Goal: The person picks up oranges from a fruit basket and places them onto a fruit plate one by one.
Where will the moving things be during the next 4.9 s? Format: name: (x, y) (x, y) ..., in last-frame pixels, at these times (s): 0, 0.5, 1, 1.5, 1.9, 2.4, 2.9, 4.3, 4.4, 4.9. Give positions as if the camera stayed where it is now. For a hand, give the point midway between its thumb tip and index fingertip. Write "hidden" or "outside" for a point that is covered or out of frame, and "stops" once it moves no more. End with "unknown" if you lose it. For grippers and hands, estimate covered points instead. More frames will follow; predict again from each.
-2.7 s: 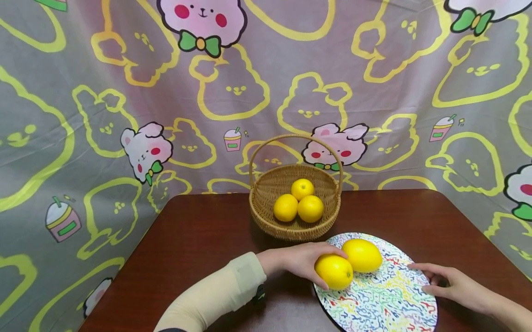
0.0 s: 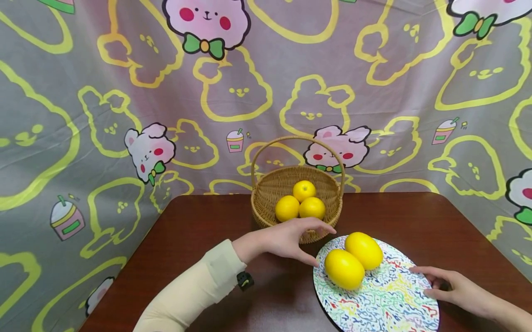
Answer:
left hand: (328, 250) (322, 227) (316, 206) (316, 202) (314, 205) (313, 208) (315, 210) (319, 223) stops

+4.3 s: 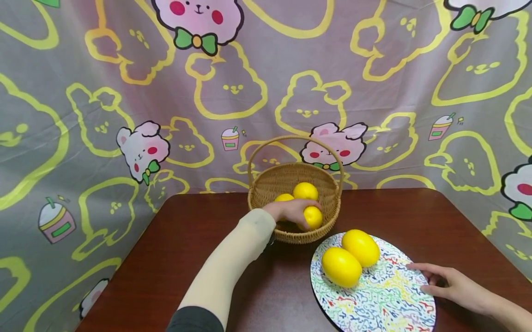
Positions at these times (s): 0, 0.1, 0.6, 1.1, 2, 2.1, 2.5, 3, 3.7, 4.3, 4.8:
yellow-orange citrus fruit: (311, 217) (311, 216) (313, 214) (312, 210) (310, 209) (312, 209) (317, 213) (331, 224) (356, 249) (374, 269) (381, 279)
left hand: (316, 221) (315, 220) (318, 219) (318, 214) (318, 211) (319, 211) (325, 216) (339, 228) (365, 253) (382, 276) (389, 287)

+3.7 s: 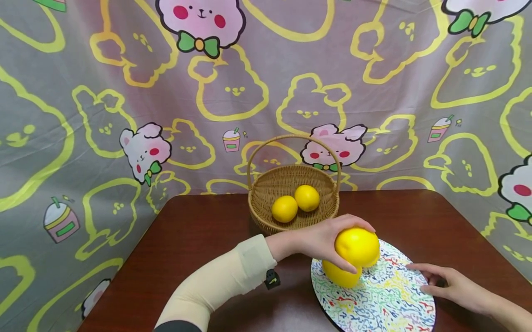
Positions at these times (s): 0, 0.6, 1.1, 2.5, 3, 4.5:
yellow-orange citrus fruit: (357, 248) (374, 268) (381, 278) (383, 287) (383, 286) (378, 286)
left hand: (365, 252) (382, 275) (388, 286) (389, 296) (388, 294) (380, 288)

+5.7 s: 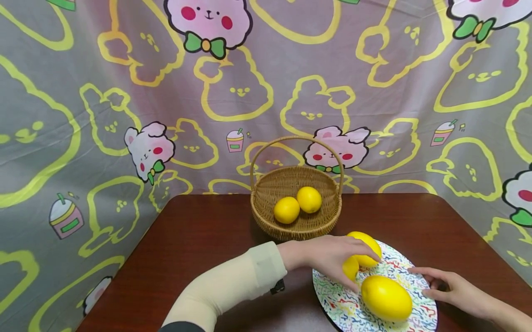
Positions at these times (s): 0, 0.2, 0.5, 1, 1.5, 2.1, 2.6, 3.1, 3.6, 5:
left hand: (371, 278) (365, 274) (356, 267) (335, 248) (318, 224) (299, 208) (293, 206) (291, 204) (293, 202) (291, 207)

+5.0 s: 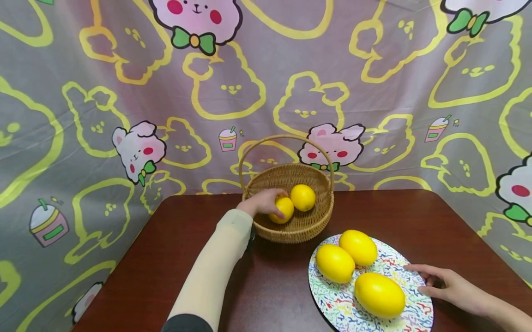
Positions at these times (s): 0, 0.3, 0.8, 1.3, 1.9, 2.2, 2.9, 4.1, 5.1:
yellow-orange citrus fruit: (281, 210) (282, 210) (282, 213) (285, 217) (284, 215) (285, 212) (287, 208) (290, 210) (301, 233)
left hand: (286, 207) (285, 208) (286, 211) (286, 218) (287, 218) (287, 213) (289, 209) (294, 212) (307, 236)

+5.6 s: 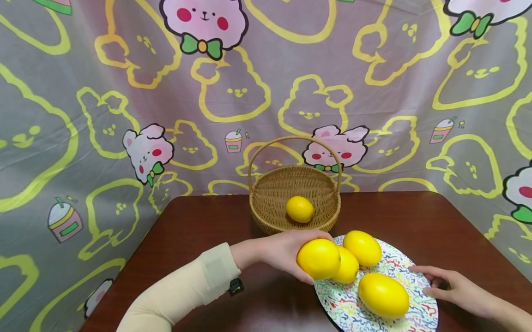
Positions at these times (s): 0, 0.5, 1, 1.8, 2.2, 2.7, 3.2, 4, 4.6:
yellow-orange citrus fruit: (318, 258) (327, 279) (331, 286) (339, 291) stops
left hand: (325, 263) (331, 282) (335, 290) (342, 292) (337, 290) (333, 287) (328, 278) (321, 250) (315, 222)

